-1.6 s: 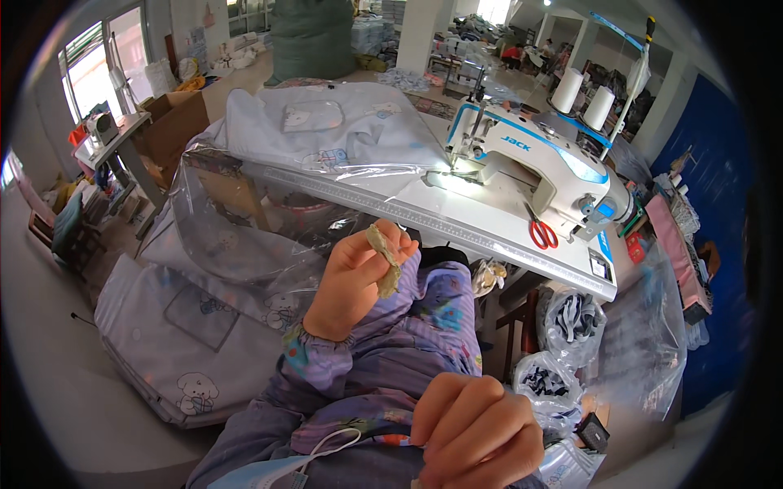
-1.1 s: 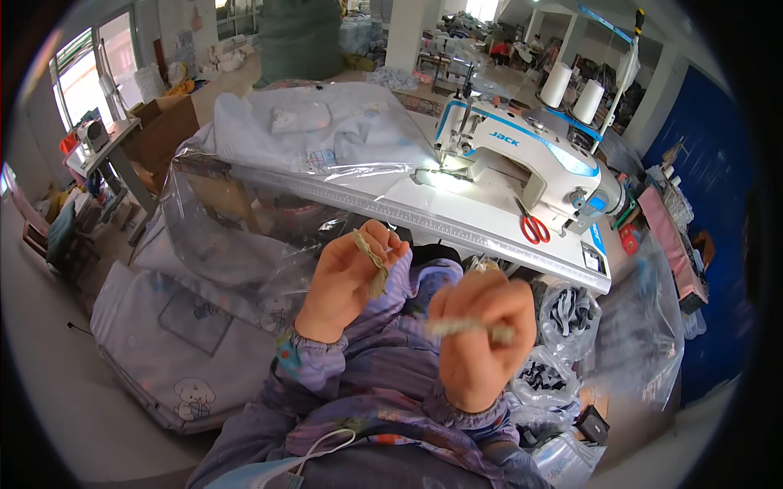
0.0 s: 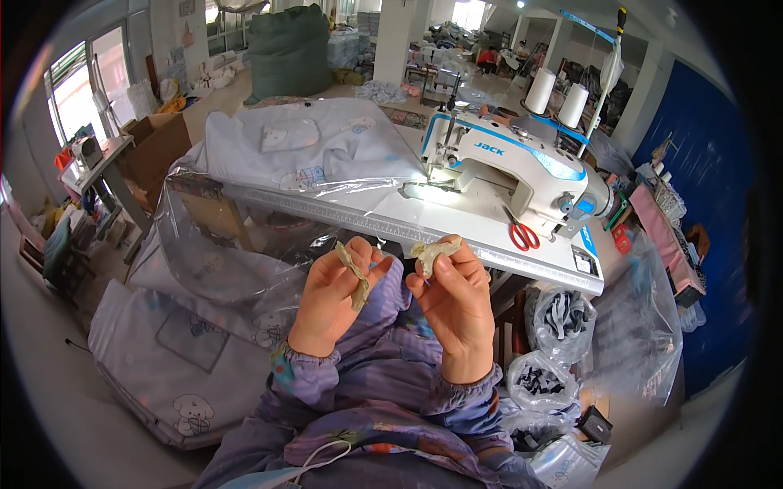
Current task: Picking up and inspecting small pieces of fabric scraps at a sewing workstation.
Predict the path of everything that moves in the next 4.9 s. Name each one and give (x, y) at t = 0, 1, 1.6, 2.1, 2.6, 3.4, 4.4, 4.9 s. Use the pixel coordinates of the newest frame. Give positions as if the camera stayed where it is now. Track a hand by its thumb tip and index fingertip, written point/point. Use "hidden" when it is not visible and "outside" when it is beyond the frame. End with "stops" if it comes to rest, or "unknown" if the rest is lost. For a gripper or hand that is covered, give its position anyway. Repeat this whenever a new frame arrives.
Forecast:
pale yellow-green crumpled scrap: (433, 253) (413, 255) (414, 257) (432, 244) (435, 248) (486, 473) (496, 456) (495, 477)
right hand: (443, 258)/(438, 244) (417, 271)/(427, 261) (423, 272)/(427, 264) (442, 253)/(448, 239) (443, 254)/(445, 246) (532, 482)/(517, 476) (529, 455)/(521, 444) (535, 488)/(526, 485)

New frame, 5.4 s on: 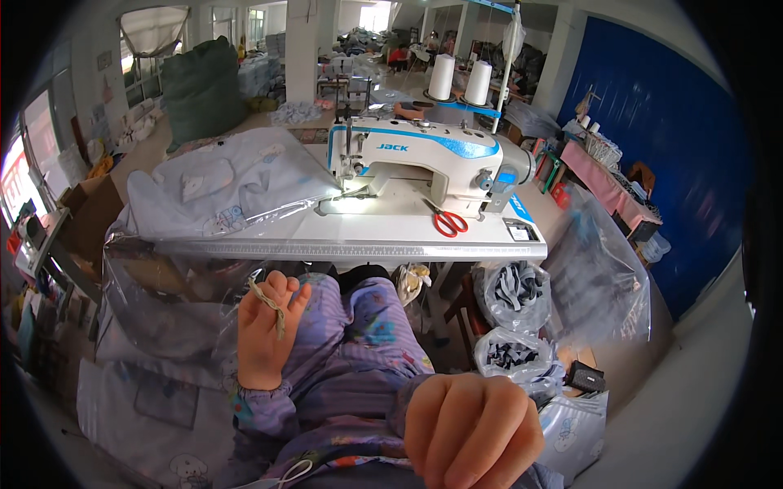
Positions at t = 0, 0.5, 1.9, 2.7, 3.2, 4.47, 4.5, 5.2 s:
right hand: outside outside outside (410, 482)/(400, 480) (411, 483)/(404, 479) outside/(410, 482) outside/(409, 482) outside

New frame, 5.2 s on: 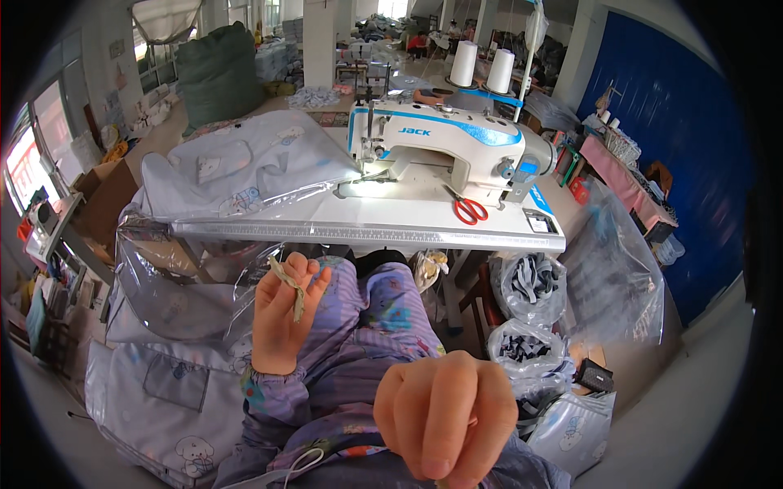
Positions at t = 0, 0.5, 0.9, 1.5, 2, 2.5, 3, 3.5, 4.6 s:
pale yellow-green crumpled scrap: (292, 284) (294, 285) (293, 285) (293, 285) (292, 283) (292, 270) (291, 266) (304, 265) (312, 273)
left hand: (290, 289)/(296, 279) (293, 287)/(298, 277) (292, 287)/(298, 276) (294, 286)/(297, 282) (292, 285)/(296, 281) (290, 269)/(294, 262) (294, 269)/(296, 256) (307, 271)/(304, 261) (308, 279)/(310, 278)
right hand: outside/(466, 487) outside outside outside outside (327, 296)/(330, 257) (309, 284)/(310, 270) (326, 270)/(329, 266) (321, 281)/(322, 276)

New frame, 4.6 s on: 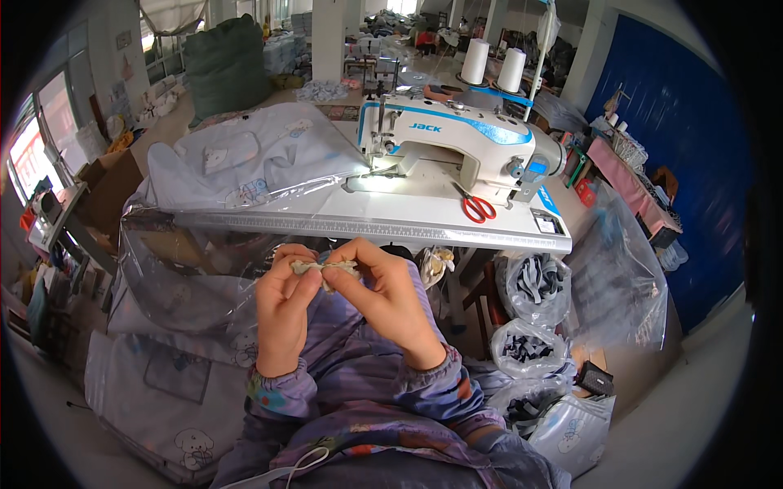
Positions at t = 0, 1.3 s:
left hand: (317, 273)/(320, 271) (305, 271)/(309, 258)

